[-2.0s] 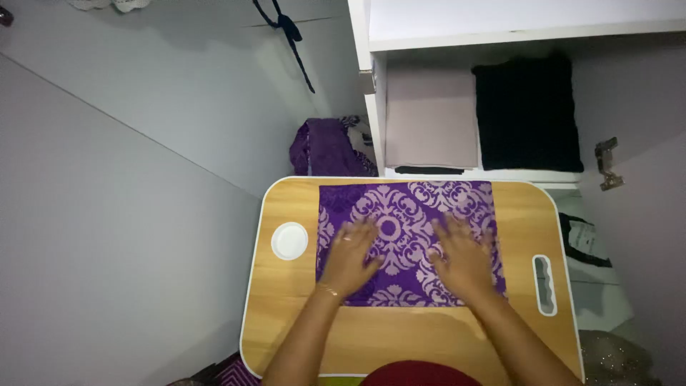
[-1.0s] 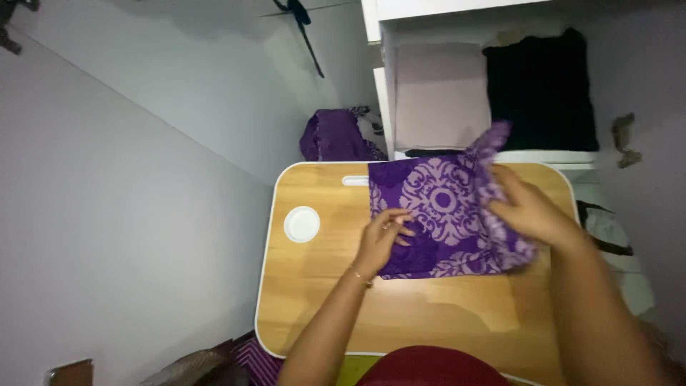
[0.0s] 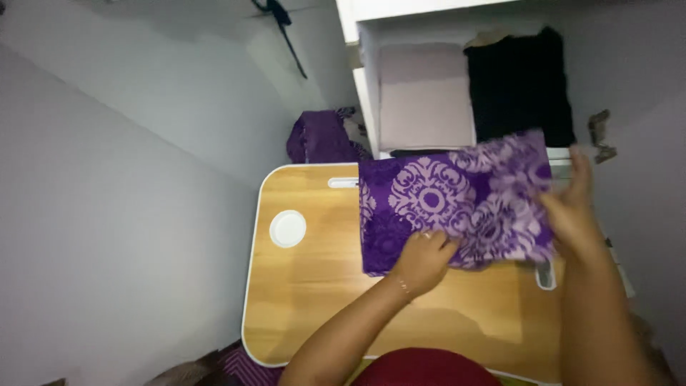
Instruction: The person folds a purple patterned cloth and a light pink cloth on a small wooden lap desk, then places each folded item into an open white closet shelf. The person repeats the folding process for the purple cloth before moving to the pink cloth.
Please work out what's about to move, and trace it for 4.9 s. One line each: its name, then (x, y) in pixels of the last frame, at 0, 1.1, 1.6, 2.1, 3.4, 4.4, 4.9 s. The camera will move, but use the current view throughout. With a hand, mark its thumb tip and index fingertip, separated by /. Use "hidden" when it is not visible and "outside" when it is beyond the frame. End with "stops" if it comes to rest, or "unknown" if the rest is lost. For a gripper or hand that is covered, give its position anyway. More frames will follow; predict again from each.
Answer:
purple patterned cloth: (452, 209) (359, 242) (360, 239) (362, 238) (360, 230) (364, 234) (367, 233)
left hand: (445, 258)/(458, 239) (323, 283)/(327, 275) (312, 267)/(319, 243) (308, 247)/(310, 238) (347, 238)/(337, 209) (307, 239)/(305, 225) (309, 237)/(312, 223)
right hand: (533, 189)/(576, 148) (423, 247)/(404, 243) (412, 244)/(388, 235) (420, 222)/(415, 221) (366, 231)/(368, 200) (404, 207)/(413, 185) (414, 204)/(411, 195)

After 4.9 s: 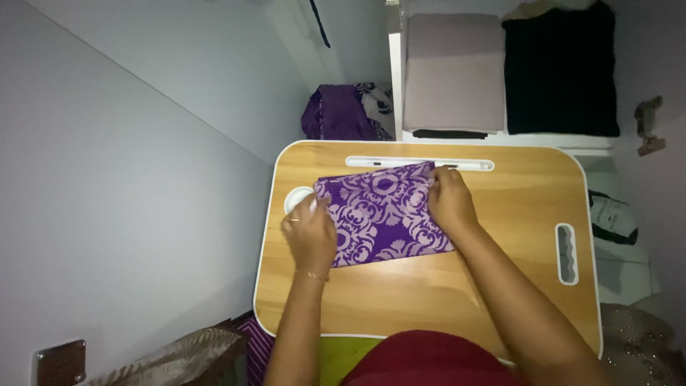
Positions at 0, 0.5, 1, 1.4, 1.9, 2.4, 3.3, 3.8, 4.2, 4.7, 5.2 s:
purple patterned cloth: (384, 214) (385, 216) (382, 217) (388, 220) (429, 194) (427, 214) (417, 215) (421, 217) (448, 221) (573, 126) (564, 79)
left hand: (324, 215)/(328, 201) (368, 231)/(370, 204) (345, 217)/(348, 198) (343, 205)/(340, 179) (368, 175)/(371, 160) (345, 198)/(352, 179) (386, 221)/(381, 191) (391, 223)/(362, 234) (419, 232)/(388, 197) (525, 129)/(529, 79) (525, 105)/(527, 75)
right hand: (434, 188)/(432, 178) (426, 190)/(422, 172) (403, 198)/(398, 175) (426, 197)/(422, 176) (483, 182)/(482, 166) (431, 262)/(425, 252) (455, 214)/(450, 191) (466, 204)/(469, 179) (477, 230)/(466, 201) (611, 147)/(612, 112) (599, 92)/(600, 73)

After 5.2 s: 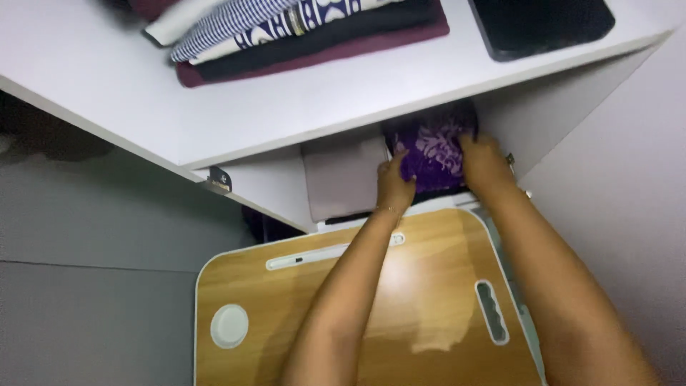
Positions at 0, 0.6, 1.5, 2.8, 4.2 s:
left hand: (414, 178)/(406, 152) (422, 184)/(427, 163) (340, 311)/(324, 279) outside outside
right hand: (467, 157)/(462, 140) (463, 155)/(462, 139) (380, 286)/(384, 255) outside outside

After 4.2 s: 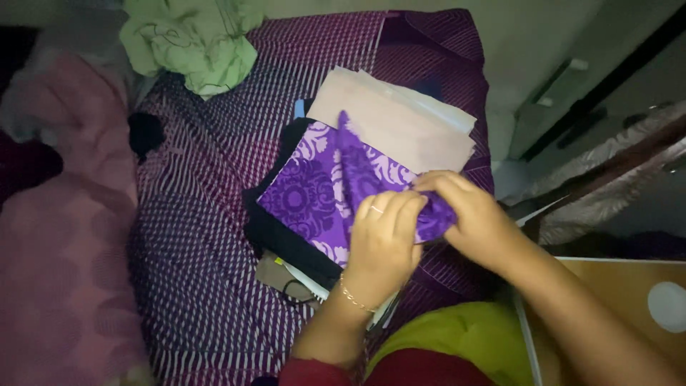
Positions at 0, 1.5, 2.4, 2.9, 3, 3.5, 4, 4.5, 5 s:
purple patterned cloth: (348, 193) outside outside outside outside outside outside outside outside
left hand: (417, 219)/(427, 200) outside outside outside outside outside outside outside outside
right hand: (423, 214)/(416, 195) outside outside outside outside outside outside outside outside

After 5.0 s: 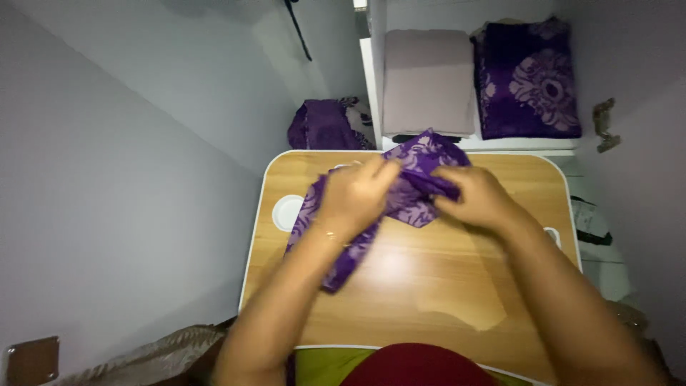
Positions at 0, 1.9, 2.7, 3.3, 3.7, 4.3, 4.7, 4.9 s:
purple patterned cloth: (391, 196) (412, 80) (417, 227) (410, 234) (422, 232) (424, 240) (422, 221) (420, 223)
left hand: (388, 174)/(394, 171) (169, 66)/(171, 52) (316, 228)/(315, 236) (307, 172)/(298, 170) (301, 154)/(295, 158) (311, 162)/(307, 162) (320, 159)/(309, 138) (391, 203)/(396, 193)
right hand: (437, 201)/(431, 177) (650, 121)/(640, 114) (531, 269)/(525, 277) (507, 177)/(518, 161) (540, 162)/(547, 153) (533, 163)/(531, 151) (524, 154)/(533, 137) (408, 203)/(407, 185)

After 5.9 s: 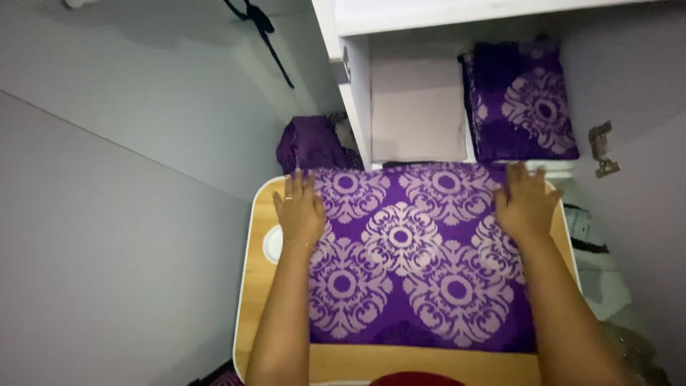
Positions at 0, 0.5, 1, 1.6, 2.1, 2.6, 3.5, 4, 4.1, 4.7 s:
purple patterned cloth: (416, 255) (417, 256) (418, 253) (415, 254) (416, 254) (418, 257) (420, 246) (422, 248) (425, 248) (414, 215)
left hand: (320, 200)/(313, 175) (329, 241)/(331, 217) (384, 209)/(386, 197) (360, 222)/(357, 201) (322, 239)/(317, 215) (368, 265)/(373, 242) (320, 234)/(309, 212) (309, 248)/(298, 246) (311, 244)/(306, 240) (388, 242)/(394, 226)
right hand: (493, 191)/(503, 166) (432, 232)/(435, 211) (381, 220)/(379, 199) (454, 213)/(466, 189) (488, 225)/(494, 203) (419, 271)/(421, 250) (507, 228)/(517, 201) (520, 249)/(541, 216) (531, 244)/(541, 214) (420, 235)/(429, 206)

